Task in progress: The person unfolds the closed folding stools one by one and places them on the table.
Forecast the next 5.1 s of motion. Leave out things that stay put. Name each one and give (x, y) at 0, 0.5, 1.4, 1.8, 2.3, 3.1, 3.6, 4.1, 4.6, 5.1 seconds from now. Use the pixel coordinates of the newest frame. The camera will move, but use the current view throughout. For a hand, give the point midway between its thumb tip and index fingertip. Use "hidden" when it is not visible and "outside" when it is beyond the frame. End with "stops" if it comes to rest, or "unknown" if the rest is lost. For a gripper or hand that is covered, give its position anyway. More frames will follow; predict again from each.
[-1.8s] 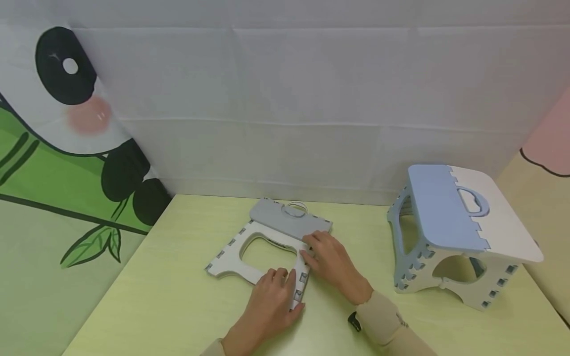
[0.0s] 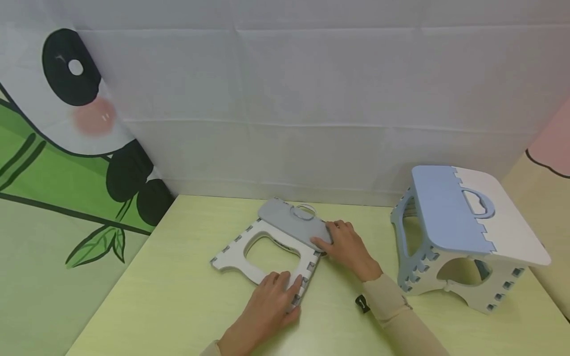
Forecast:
grey and white folding stool: (277, 249) (280, 248) (288, 247) (291, 248) (293, 250) stops
left hand: (291, 289) (286, 292) (281, 295) (276, 294) (271, 293) (271, 283) (279, 286) (276, 283) stops
right hand: (313, 232) (317, 237) (326, 250) (329, 261) (329, 272) (334, 258) (342, 238) stops

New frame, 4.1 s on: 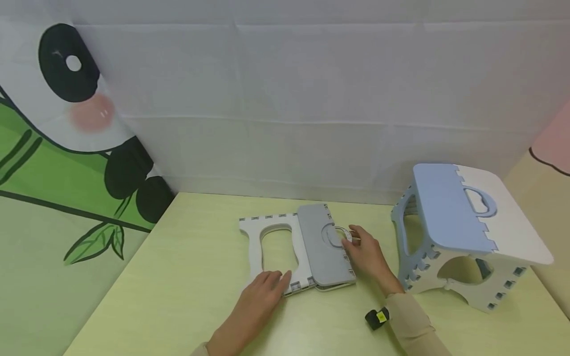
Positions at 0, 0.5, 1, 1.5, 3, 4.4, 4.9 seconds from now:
grey and white folding stool: (296, 248) (296, 248) (297, 249) (300, 246) (312, 239) (325, 232) (325, 230)
left hand: (275, 282) (274, 282) (274, 283) (276, 281) (287, 279) (299, 278) (299, 277)
right hand: (339, 233) (337, 234) (338, 234) (342, 231) (356, 217) (361, 200) (358, 195)

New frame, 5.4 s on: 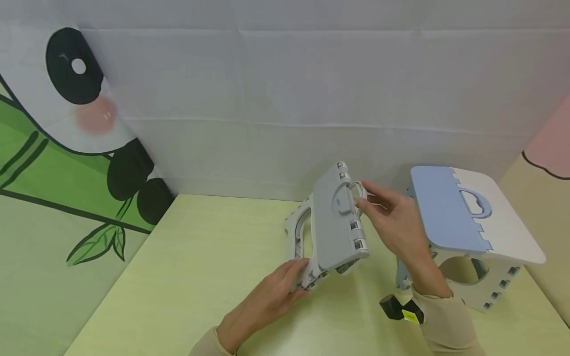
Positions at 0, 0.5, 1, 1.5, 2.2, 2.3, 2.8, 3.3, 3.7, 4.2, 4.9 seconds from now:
left hand: (300, 276) (303, 276) (308, 276) (310, 275) (313, 274) (313, 274) (317, 274) stops
right hand: (351, 192) (347, 189) (343, 187) (340, 185) (339, 183) (337, 183) (332, 183) (326, 184) (327, 188) (338, 196) (345, 217)

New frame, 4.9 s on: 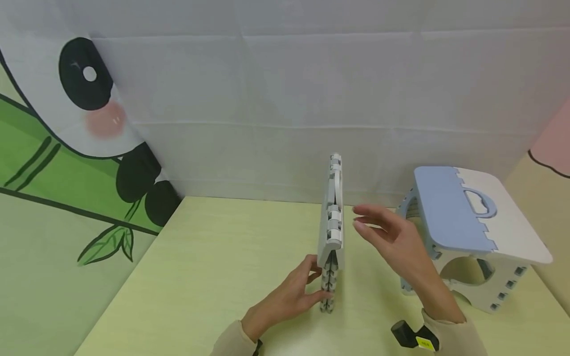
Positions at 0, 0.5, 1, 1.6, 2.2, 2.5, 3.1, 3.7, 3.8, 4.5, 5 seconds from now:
left hand: (322, 276) (322, 275) (322, 276) (322, 276) (322, 277) (322, 277) (321, 276) (320, 277) (319, 277) (311, 275) (307, 275)
right hand: (347, 217) (344, 232) (339, 247) (333, 261) (327, 269) (324, 272) (321, 272) (326, 273) (327, 272) (328, 272) (333, 271)

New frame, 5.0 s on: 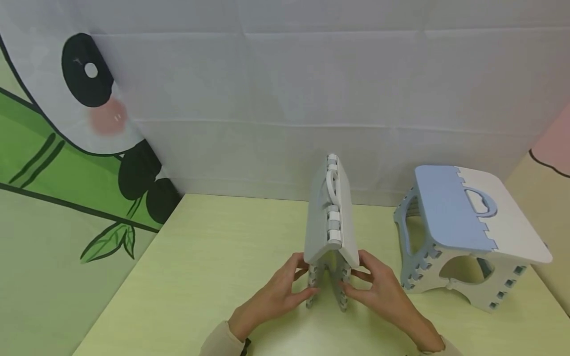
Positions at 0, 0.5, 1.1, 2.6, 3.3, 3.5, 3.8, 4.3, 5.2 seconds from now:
left hand: (308, 273) (304, 272) (299, 272) (292, 270) (289, 270) (290, 269) (289, 269) (283, 264) (270, 239)
right hand: (333, 269) (337, 269) (342, 267) (348, 265) (350, 263) (350, 264) (351, 268) (357, 268) (374, 239)

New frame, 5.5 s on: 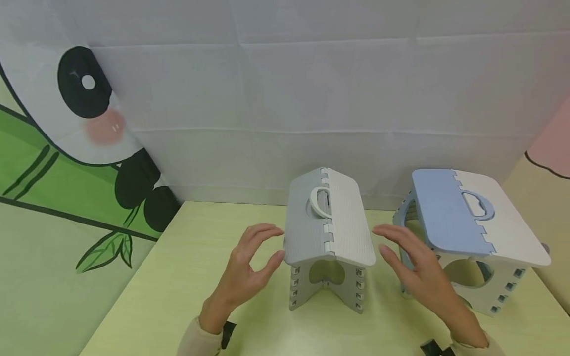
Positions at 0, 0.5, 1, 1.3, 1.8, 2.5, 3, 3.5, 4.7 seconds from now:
left hand: (275, 243) (289, 243) (300, 249) (302, 249) (303, 251) (303, 251) (304, 250) (304, 249) (303, 236)
right hand: (369, 240) (361, 241) (348, 251) stops

